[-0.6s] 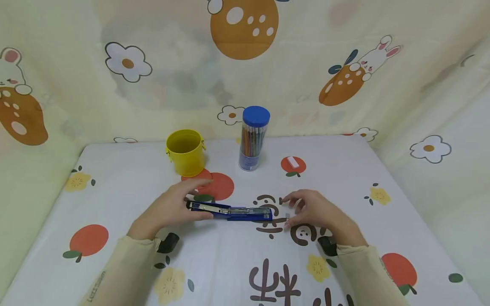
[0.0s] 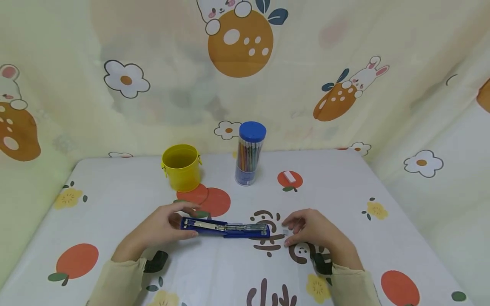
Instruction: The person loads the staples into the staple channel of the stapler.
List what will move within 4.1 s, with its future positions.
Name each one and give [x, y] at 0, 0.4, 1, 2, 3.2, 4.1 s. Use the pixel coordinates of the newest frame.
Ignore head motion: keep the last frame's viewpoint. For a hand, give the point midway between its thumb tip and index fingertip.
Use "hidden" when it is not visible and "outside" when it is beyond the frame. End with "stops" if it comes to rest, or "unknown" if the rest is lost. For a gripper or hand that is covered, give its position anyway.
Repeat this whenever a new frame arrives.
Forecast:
small silver strip of staples: [286, 230] [288, 233] [287, 233] [275, 223] [257, 225] [256, 227]
right hand: [290, 231] [292, 234] [292, 232] [284, 224] [267, 227] [267, 228]

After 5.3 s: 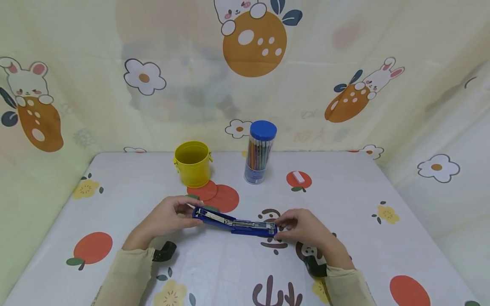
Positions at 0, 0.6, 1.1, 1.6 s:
blue stapler: [234, 224] [240, 223] [249, 224] [255, 223]
left hand: [213, 212] [228, 203] [249, 204] [268, 210]
right hand: [282, 228] [279, 222] [279, 219] [280, 217]

